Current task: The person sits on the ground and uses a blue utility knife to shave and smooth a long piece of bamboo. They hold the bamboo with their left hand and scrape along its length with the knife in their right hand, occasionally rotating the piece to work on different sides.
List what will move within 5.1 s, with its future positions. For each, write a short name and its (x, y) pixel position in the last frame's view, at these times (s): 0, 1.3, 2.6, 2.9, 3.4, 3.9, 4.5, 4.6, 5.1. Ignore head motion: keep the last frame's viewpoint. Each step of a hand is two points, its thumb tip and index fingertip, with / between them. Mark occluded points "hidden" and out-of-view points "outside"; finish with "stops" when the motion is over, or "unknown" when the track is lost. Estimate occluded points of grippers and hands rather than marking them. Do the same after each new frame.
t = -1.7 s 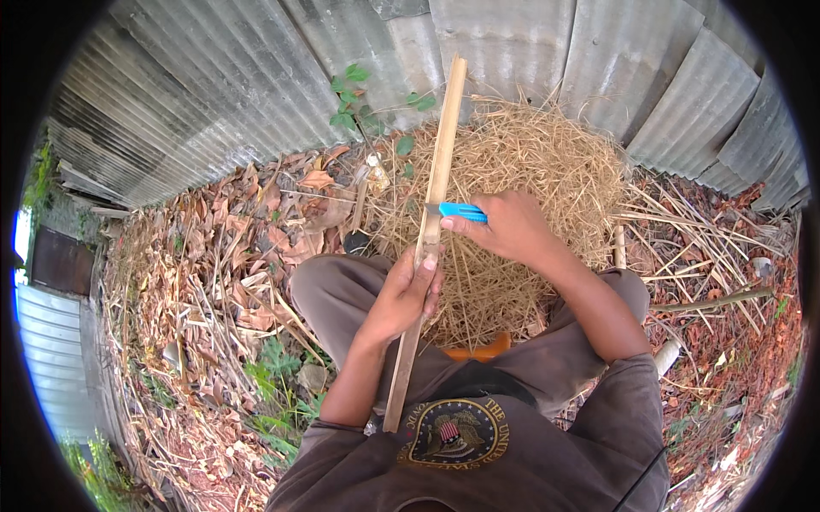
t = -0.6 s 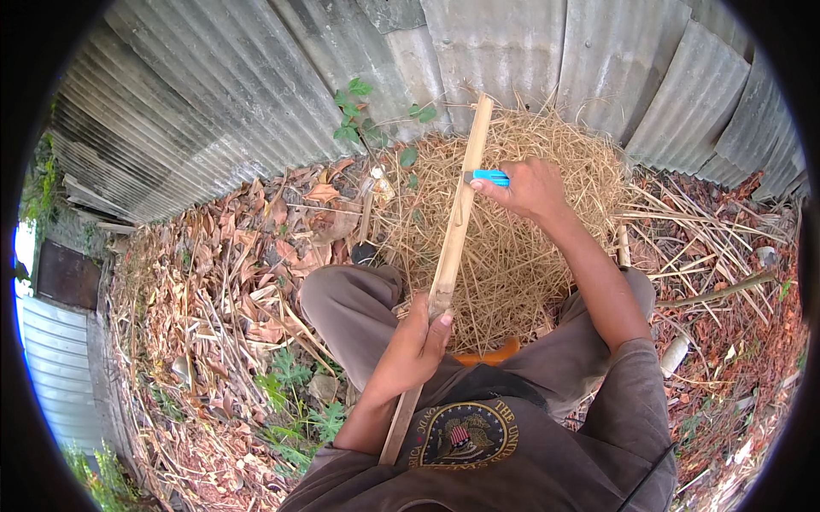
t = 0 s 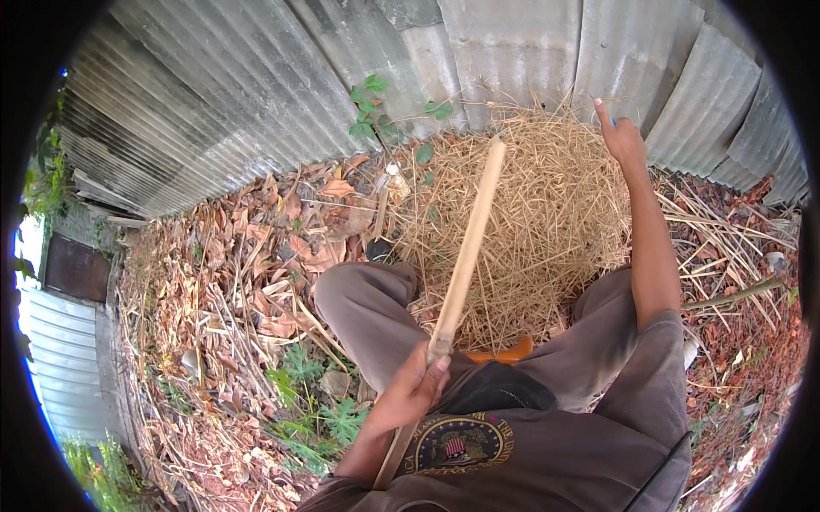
long bamboo strip: (452, 310) (466, 278) (451, 271) (476, 292) (435, 275) (436, 274) (434, 284) (450, 291) (431, 281)
blue utility knife: (612, 123) (518, 147) (483, 220) (545, 131) (481, 235) (469, 251) (466, 244) (495, 189) (459, 264)
left hand: (446, 360)/(450, 355) (469, 325)/(470, 304) (453, 310)/(448, 279) (468, 344)/(465, 310) (429, 311)/(440, 287) (445, 308)/(439, 279) (443, 321)/(436, 296) (452, 329)/(447, 305) (436, 321)/(426, 298)
right hand: (588, 102)/(606, 140) (505, 141)/(541, 159) (466, 246)/(503, 223) (522, 128)/(558, 154) (460, 254)/(504, 246) (454, 279)/(493, 249) (448, 264)/(494, 257) (474, 195)/(517, 211) (445, 283)/(489, 268)

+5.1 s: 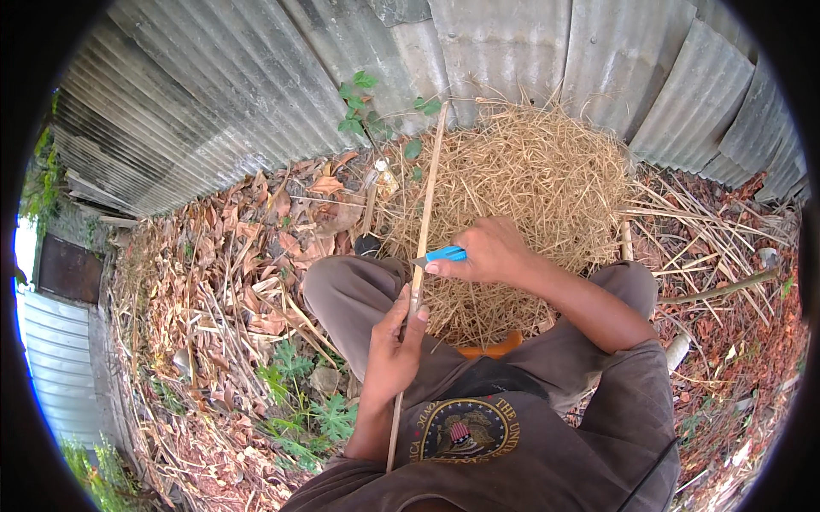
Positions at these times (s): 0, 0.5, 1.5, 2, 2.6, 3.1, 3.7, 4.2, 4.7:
long bamboo strip: (419, 273) (429, 280) (420, 260) (432, 267) (407, 269) (414, 251) (437, 255) (476, 286) (416, 257)
blue utility knife: (447, 256) (471, 191) (462, 247) (480, 192) (512, 163) (477, 217) (486, 189) (562, 104) (462, 234)
left hand: (424, 312)/(414, 290) (434, 321)/(426, 296) (406, 302)/(433, 306) (420, 299)/(442, 316) (411, 317)/(423, 321) (428, 310)/(432, 302) (449, 314)/(450, 305) (471, 349)/(475, 328) (429, 316)/(429, 307)
right hand: (432, 274)/(477, 261) (451, 205)/(493, 200) (446, 273)/(481, 249) (460, 206)/(500, 198) (484, 163)/(524, 187) (452, 236)/(489, 230) (464, 207)/(502, 194) (539, 98)/(566, 125) (441, 253)/(481, 243)

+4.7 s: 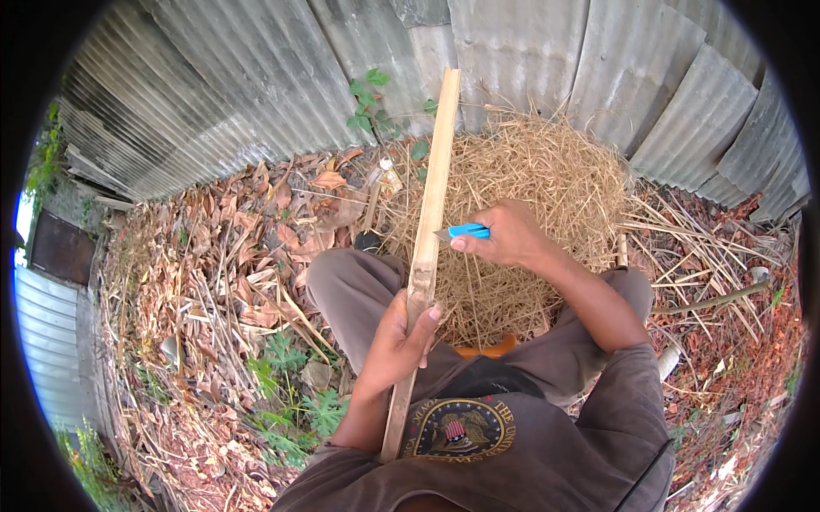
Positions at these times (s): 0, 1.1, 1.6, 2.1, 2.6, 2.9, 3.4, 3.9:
long bamboo strip: (425, 251) (473, 278) (438, 259) (442, 265) (453, 284) (443, 287) (441, 265) (462, 294)
blue utility knife: (470, 232) (556, 118) (484, 230) (484, 213) (523, 143) (563, 132) (490, 208) (540, 141)
left hand: (436, 309)/(435, 301) (473, 346)/(472, 324) (434, 302)/(447, 297) (438, 304)/(447, 309) (449, 331)/(462, 322) (437, 329)/(446, 338) (434, 318)/(450, 309) (452, 345)/(464, 340)
right hand: (450, 249)/(487, 242) (536, 106)/(562, 135) (465, 246)/(501, 241) (466, 226)/(501, 221) (504, 143)/(531, 161) (540, 117)/(559, 155) (467, 224)/(501, 226) (517, 133)/(546, 168)

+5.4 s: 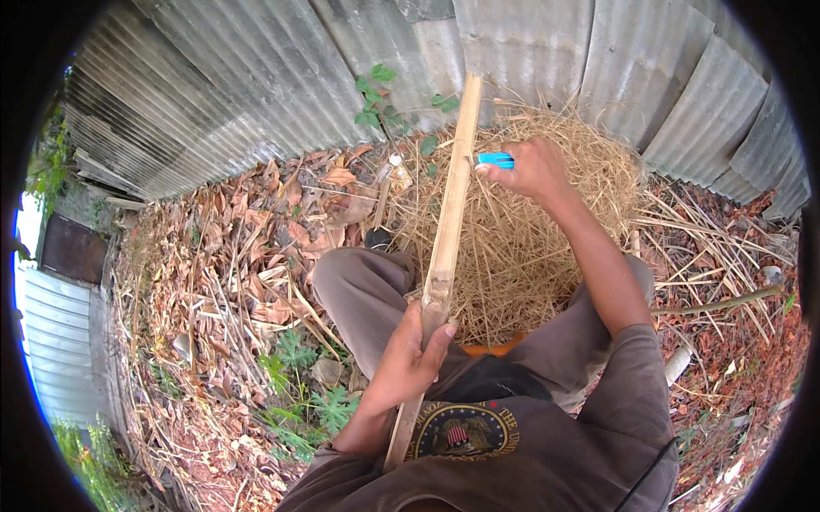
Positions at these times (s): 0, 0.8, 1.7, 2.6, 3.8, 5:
long bamboo strip: (443, 259) (422, 262) (471, 293) (444, 268) (455, 284) (489, 140)
blue utility knife: (497, 160) (486, 193) (561, 120) (487, 219) (526, 146) (500, 160)
left hand: (454, 328)/(445, 310) (424, 322)/(415, 286) (437, 373)/(447, 319) (448, 335)/(435, 304) (452, 353)/(443, 319) (363, 192)/(335, 155)
right hand: (478, 165)/(516, 169) (464, 205)/(505, 210) (534, 114)/(563, 150) (464, 237)/(508, 227) (501, 148)/(539, 169) (512, 167)/(512, 160)

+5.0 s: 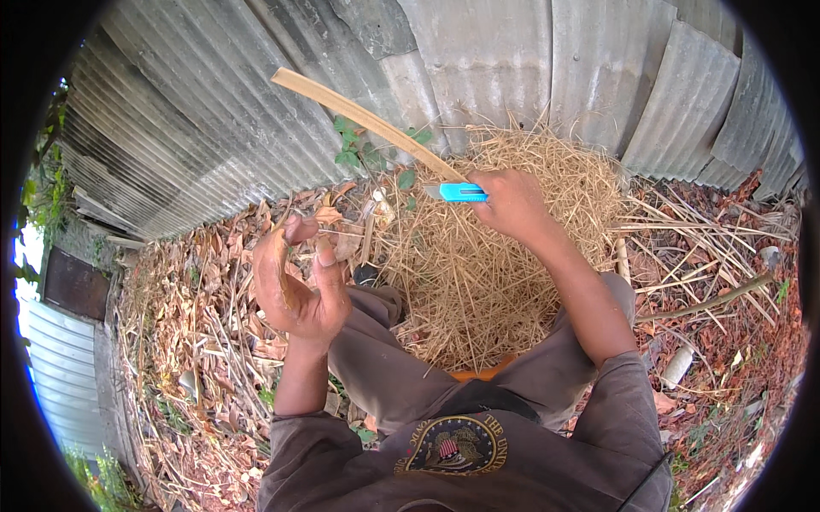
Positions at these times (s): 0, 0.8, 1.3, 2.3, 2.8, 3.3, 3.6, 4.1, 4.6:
long bamboo strip: (451, 174) (458, 197) (439, 175) (437, 189) (508, 280) (453, 190) (448, 191) (430, 189) (453, 220)
blue utility knife: (464, 192) (518, 167) (498, 176) (464, 224) (571, 137) (490, 238) (466, 259) (445, 283) (485, 193)
left hand: (319, 245)/(289, 219) (388, 285)/(385, 312) (417, 288)/(425, 311) (423, 323)/(417, 297) (446, 394)/(448, 369) (423, 326)/(429, 305) (428, 334)/(426, 305) (419, 334)/(416, 306) (434, 356)/(432, 331)
right hand: (475, 198)/(475, 191) (499, 170)/(505, 168) (476, 181)/(490, 190) (441, 242)/(484, 230) (553, 128)/(582, 149) (466, 255)/(513, 248) (445, 271)/(491, 253) (428, 308)/(470, 284) (464, 211)/(505, 207)

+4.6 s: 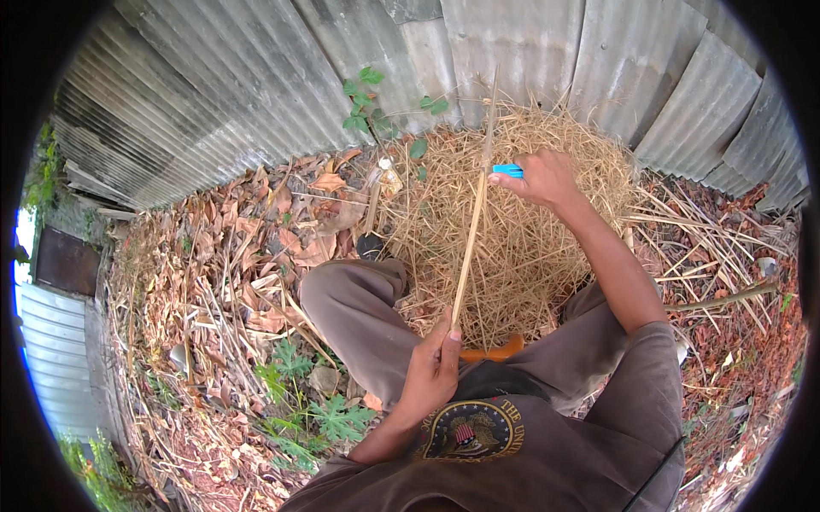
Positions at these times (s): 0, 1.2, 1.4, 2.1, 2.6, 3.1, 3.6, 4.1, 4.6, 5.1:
long bamboo strip: (480, 195) (444, 155) (446, 152) (475, 173) (476, 188) (420, 171) (455, 170) (471, 184) (463, 193) (461, 191)
blue utility knife: (509, 170) (515, 185) (481, 248) (506, 164) (512, 152) (505, 199) (481, 232) (498, 195) (492, 174) (494, 181)
left hand: (457, 338)/(451, 311) (414, 304)/(435, 283) (430, 306)/(430, 279) (446, 322)/(444, 303) (440, 347)/(439, 327) (410, 300)/(433, 293) (427, 304)/(447, 322) (441, 317)/(460, 339) stops
right hand: (488, 187)/(526, 186) (488, 200)/(523, 204) (460, 271)/(500, 247) (477, 183)/(516, 183) (503, 142)/(540, 153) (483, 209)/(521, 213) (461, 253)/(503, 238) (478, 219)/(514, 198) (474, 183)/(512, 182) (480, 189)/(510, 184)

